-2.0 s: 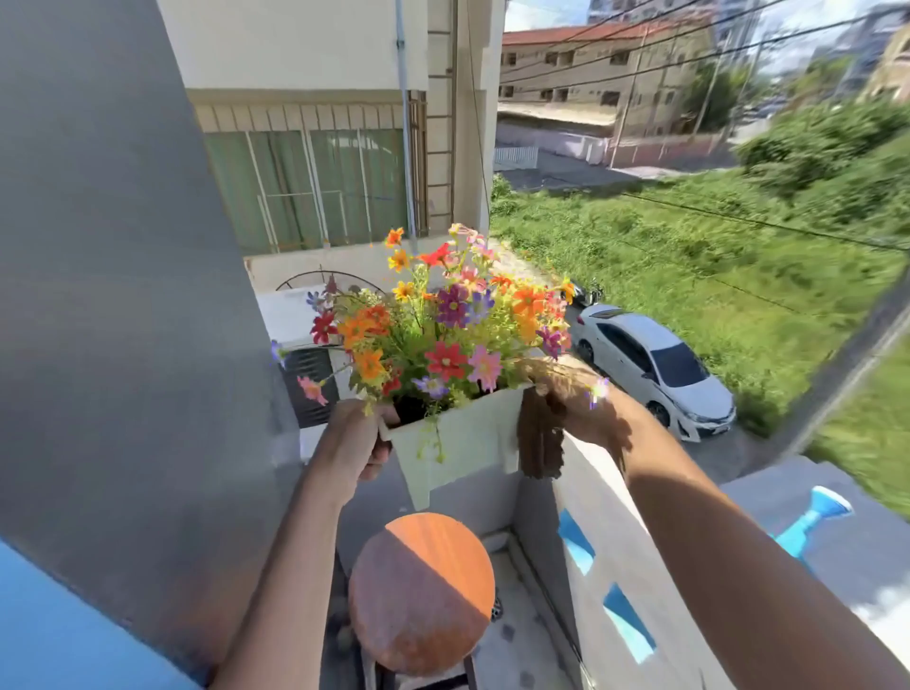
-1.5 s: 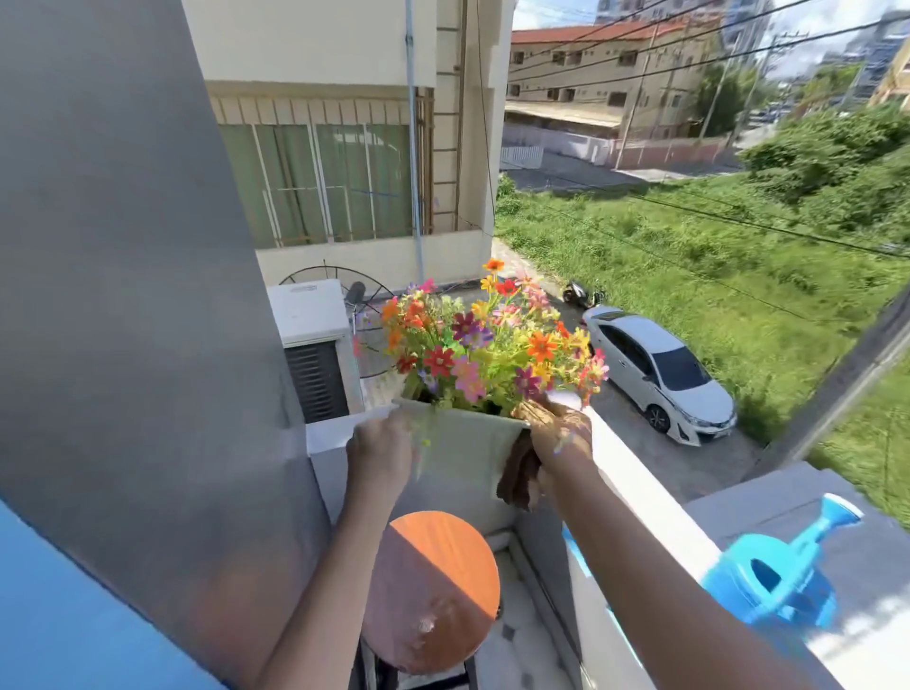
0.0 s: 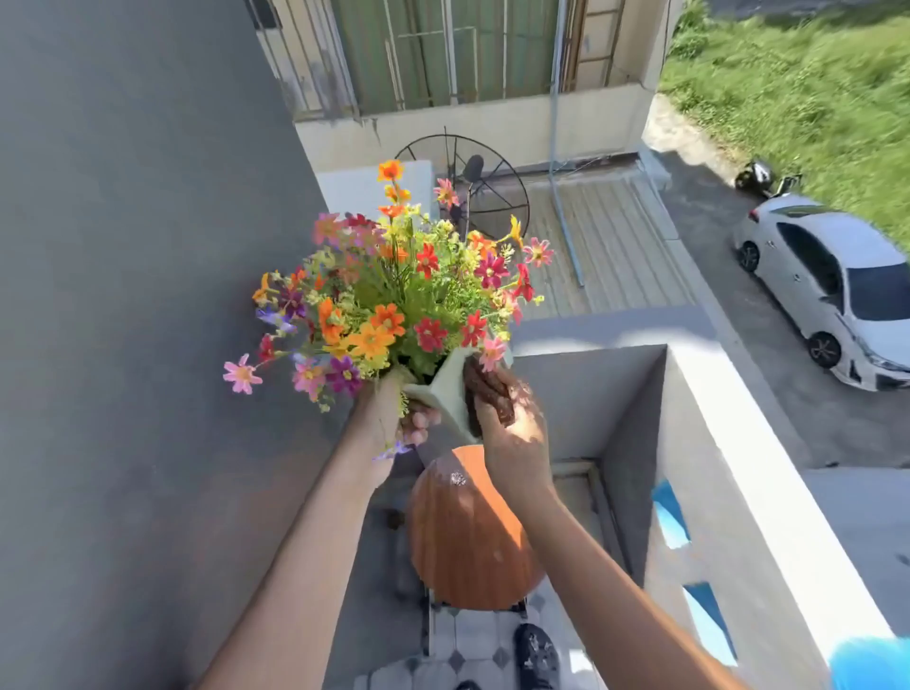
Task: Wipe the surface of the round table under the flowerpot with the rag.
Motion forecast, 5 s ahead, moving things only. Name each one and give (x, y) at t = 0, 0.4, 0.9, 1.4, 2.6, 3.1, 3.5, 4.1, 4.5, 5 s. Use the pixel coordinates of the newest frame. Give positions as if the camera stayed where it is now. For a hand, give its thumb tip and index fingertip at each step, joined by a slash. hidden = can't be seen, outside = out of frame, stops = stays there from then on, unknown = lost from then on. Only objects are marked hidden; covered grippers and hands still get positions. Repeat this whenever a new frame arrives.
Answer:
white flowerpot with colorful flowers: (405, 313) (403, 324) (398, 347) (400, 324) (408, 329) (412, 356) (414, 377) (409, 379) (410, 373) (411, 368)
brown rag: (486, 391) (481, 485) (435, 530) (473, 474) (444, 463) (519, 457) (460, 552) (474, 565) (518, 539) (515, 496)
left hand: (412, 384)/(427, 395) (401, 399)/(427, 407) (389, 417)/(400, 433) (400, 373)/(418, 376) (408, 368)/(430, 372) (413, 407)/(431, 408) (415, 427)/(435, 431) (414, 426)/(437, 430) (421, 416)/(443, 419) (420, 413)/(444, 416)
right hand: (492, 432)/(477, 435) (481, 466)/(478, 437) (430, 560)/(428, 517) (479, 502)/(464, 470) (444, 485)/(437, 458) (515, 475)/(509, 453) (468, 571)/(456, 541) (474, 595)/(462, 563) (517, 571)/(507, 535) (516, 517)/(515, 496)

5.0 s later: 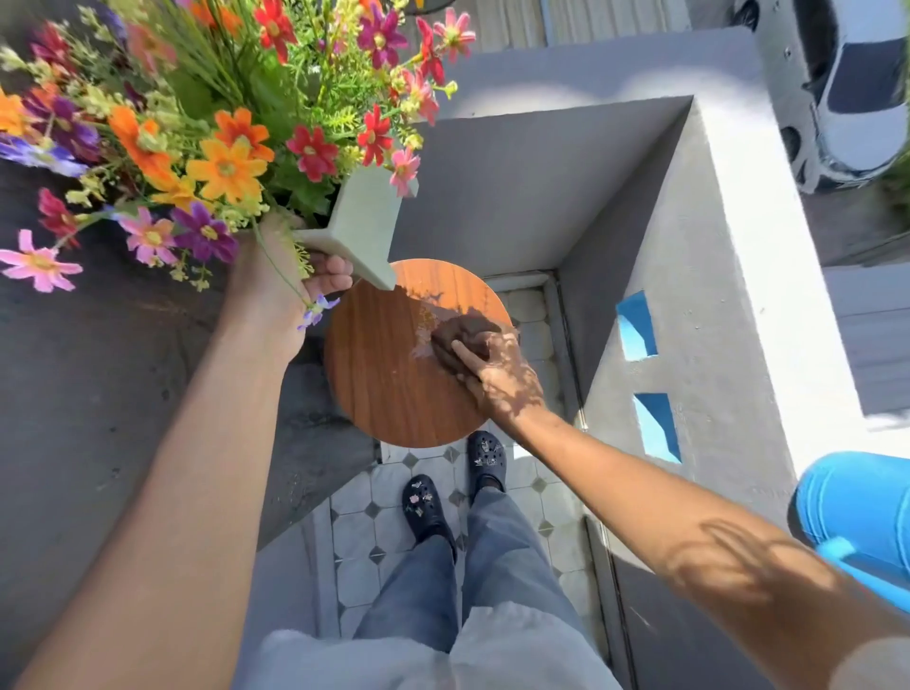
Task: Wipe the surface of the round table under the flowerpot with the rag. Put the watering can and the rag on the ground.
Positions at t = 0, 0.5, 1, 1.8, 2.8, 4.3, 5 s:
white flowerpot with colorful flowers: (256, 135) (255, 138) (233, 100) (239, 89) (279, 171) (450, 364) (474, 394)
brown rag: (464, 340) (389, 413) (434, 345) (362, 373) (390, 406) (581, 460) outside
left hand: (297, 226)/(337, 230) (291, 227)/(327, 232) (281, 189)/(319, 188) (268, 164)/(304, 173) (301, 262)/(333, 267) (497, 431)/(508, 434) outside
right hand: (465, 365)/(463, 340) (395, 437)/(380, 406) (442, 374)/(430, 339) (374, 392)/(351, 369) (406, 421)/(382, 400) (590, 461)/(594, 431) outside

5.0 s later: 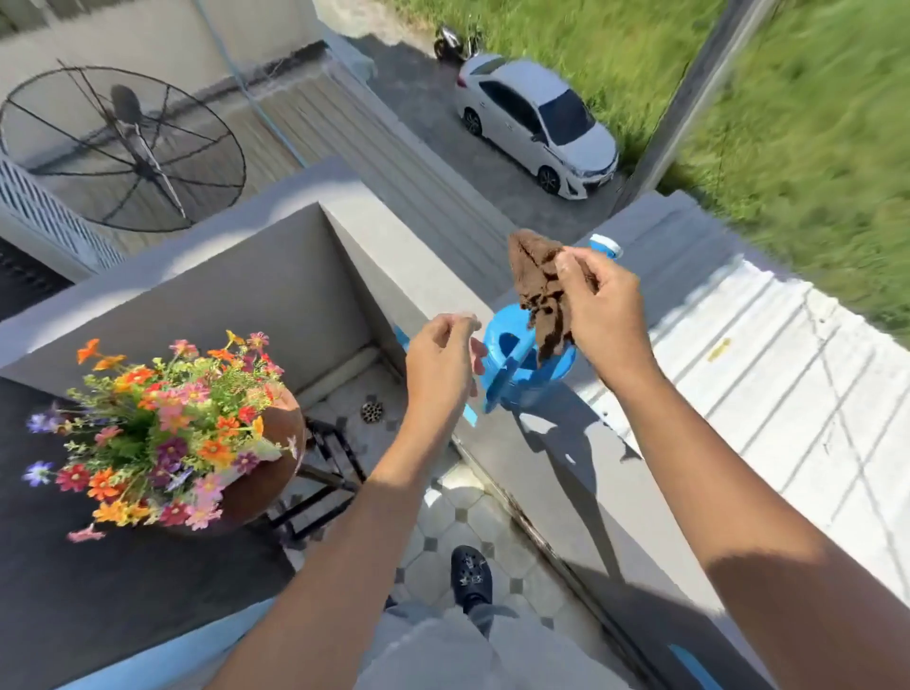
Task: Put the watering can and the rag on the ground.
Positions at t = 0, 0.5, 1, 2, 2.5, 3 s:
brown rag: (540, 289) (641, 297) (532, 318) (429, 463) (411, 452) (396, 442)
blue watering can: (526, 353) (513, 348) (455, 378) (395, 452) stops
left hand: (469, 325)/(482, 333) (548, 307)/(566, 318) (448, 336)/(469, 354) (401, 448)/(397, 457) unknown
right hand: (563, 256)/(550, 257) (674, 266)/(654, 270) (554, 274)/(532, 289) (435, 443)/(433, 451) unknown

